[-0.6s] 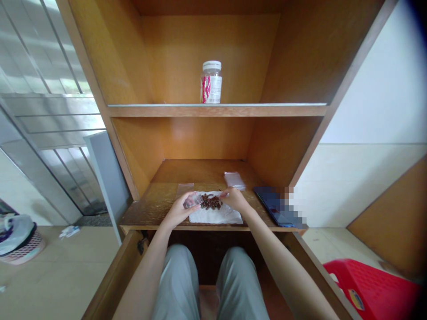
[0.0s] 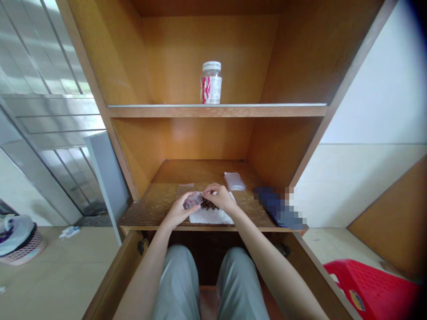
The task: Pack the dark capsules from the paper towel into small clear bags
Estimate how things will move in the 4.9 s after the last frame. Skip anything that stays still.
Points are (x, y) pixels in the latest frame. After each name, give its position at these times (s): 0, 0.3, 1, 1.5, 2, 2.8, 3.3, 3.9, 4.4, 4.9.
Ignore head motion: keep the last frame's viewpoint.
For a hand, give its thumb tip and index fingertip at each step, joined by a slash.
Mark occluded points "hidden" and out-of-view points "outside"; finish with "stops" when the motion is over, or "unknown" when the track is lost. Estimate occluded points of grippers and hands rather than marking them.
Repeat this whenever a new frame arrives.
small clear zip bag: (192, 201) (190, 197) (193, 209) (195, 208) (193, 210) (197, 211) (197, 212) (195, 216) (193, 218) (195, 215)
left hand: (200, 207)/(198, 194) (196, 202)/(192, 191) (196, 202)/(195, 202) (193, 199)/(194, 201) (192, 197)/(195, 199) (191, 198)/(194, 204) (193, 201)/(194, 205) (195, 202)/(195, 204) (196, 203)/(196, 206) (194, 201)/(195, 202)
right hand: (204, 193)/(203, 195) (199, 197)/(199, 198) (201, 197)/(201, 197) (198, 203)/(199, 200) (203, 199)/(201, 202) (205, 198)/(203, 202) (204, 200)/(203, 204) (199, 203)/(198, 205) (198, 203)/(196, 206) (201, 200)/(200, 204)

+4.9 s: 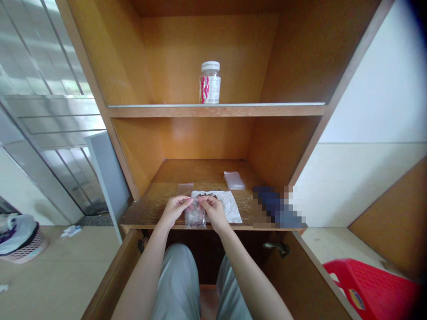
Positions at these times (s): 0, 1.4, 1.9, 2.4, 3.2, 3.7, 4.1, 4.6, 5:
small clear zip bag: (195, 213) (195, 204) (187, 184) (187, 187) stops
small clear zip bag: hidden hidden hidden hidden hidden hidden (231, 178) (232, 179) (234, 164)
left hand: (193, 200)/(195, 201) (187, 198)/(188, 197) (188, 188)/(183, 178) (187, 192)/(183, 183) (185, 191)/(187, 191) stops
right hand: (200, 199)/(199, 203) (207, 194)/(203, 197) (206, 195)/(204, 196) (205, 196)/(203, 197) (191, 209)/(186, 213) (230, 180)/(234, 176) (230, 179)/(233, 177) (233, 179)/(233, 180) (241, 165)/(239, 166)

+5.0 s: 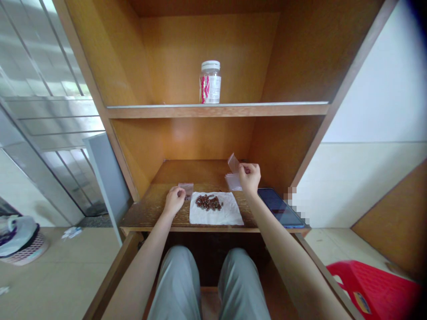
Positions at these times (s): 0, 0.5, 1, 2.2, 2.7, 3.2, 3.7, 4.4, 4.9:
small clear zip bag: (235, 165) (214, 189) (214, 187) (202, 190) (202, 191) (203, 191) (207, 193) (201, 200) (194, 200)
left hand: (184, 191)/(187, 192) (183, 190)/(185, 191) (193, 184)/(196, 182) (209, 193)/(210, 193) (209, 198)/(211, 200) (210, 199)/(210, 202) (210, 199)/(208, 202) (208, 211)/(208, 191) (201, 205)/(197, 193)
right hand: (242, 166)/(240, 167) (215, 196)/(217, 196) (214, 200)/(213, 203) (212, 199)/(208, 193) (213, 199)/(209, 200) (216, 200)/(215, 201) (216, 198)/(214, 197) (206, 204)/(206, 196) (216, 196)/(211, 193)

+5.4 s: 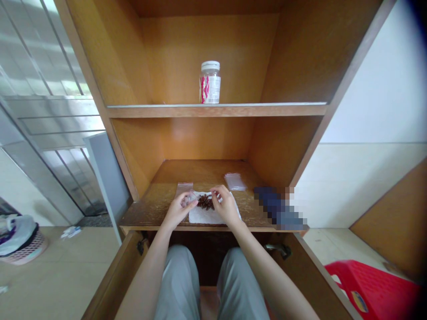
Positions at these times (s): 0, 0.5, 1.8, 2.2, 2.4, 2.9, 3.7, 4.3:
right hand: (215, 194)/(209, 192) (214, 194)/(211, 195) (196, 198)/(195, 200) (221, 196)/(219, 197) (221, 199)/(220, 200) (205, 191)/(206, 194) (218, 195)/(218, 196) (211, 192)/(209, 195)

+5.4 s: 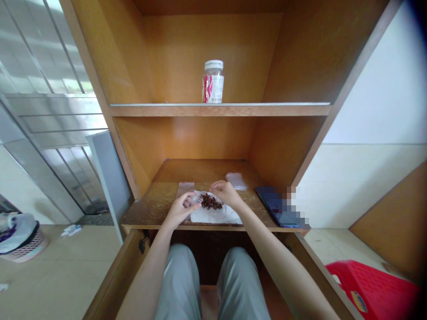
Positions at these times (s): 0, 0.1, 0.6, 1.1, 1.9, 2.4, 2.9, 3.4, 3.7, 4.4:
small clear zip bag: (192, 200) (192, 200) (192, 199) (192, 200) (192, 206) (194, 209) (195, 209) (196, 210) (197, 211) (194, 215)
left hand: (199, 206)/(197, 196) (199, 206)/(197, 197) (200, 205)/(197, 197) (201, 207)/(197, 195) (191, 197)/(190, 198) (191, 197)/(192, 198) (192, 198)/(193, 199) (189, 197)/(193, 200) (193, 199)/(195, 198) (195, 202)/(195, 202)
right hand: (212, 190)/(208, 194) (217, 192)/(214, 194) (224, 202)/(226, 201) (198, 195)/(197, 201) (200, 196)/(200, 198) (203, 198)/(201, 201) (204, 197)/(203, 200) (206, 196)/(204, 201) (205, 197)/(204, 202) (199, 201)/(197, 203)

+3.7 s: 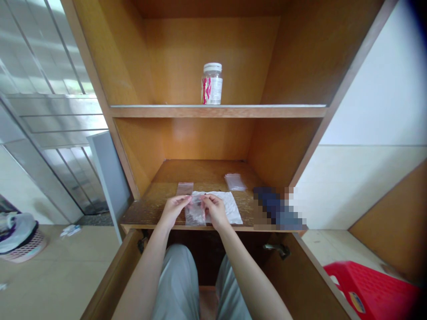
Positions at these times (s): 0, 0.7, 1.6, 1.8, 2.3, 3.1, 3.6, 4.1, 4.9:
small clear zip bag: (195, 211) (193, 215) (192, 212) (192, 212) (193, 210) (184, 185) (185, 187) stops
left hand: (191, 199)/(193, 198) (194, 202)/(194, 202) (192, 200)/(193, 199) (191, 200)/(192, 198) (187, 196)/(191, 196) (188, 185)/(183, 179) (190, 190)/(186, 181) (182, 182)/(180, 178) (190, 196)/(191, 201)
right hand: (203, 197)/(202, 202) (198, 201)/(196, 203) (199, 200)/(197, 202) (199, 199)/(198, 202) (203, 197)/(200, 199) (205, 195)/(203, 197) (205, 196)/(202, 196) (203, 196)/(200, 197) (225, 181)/(224, 178)

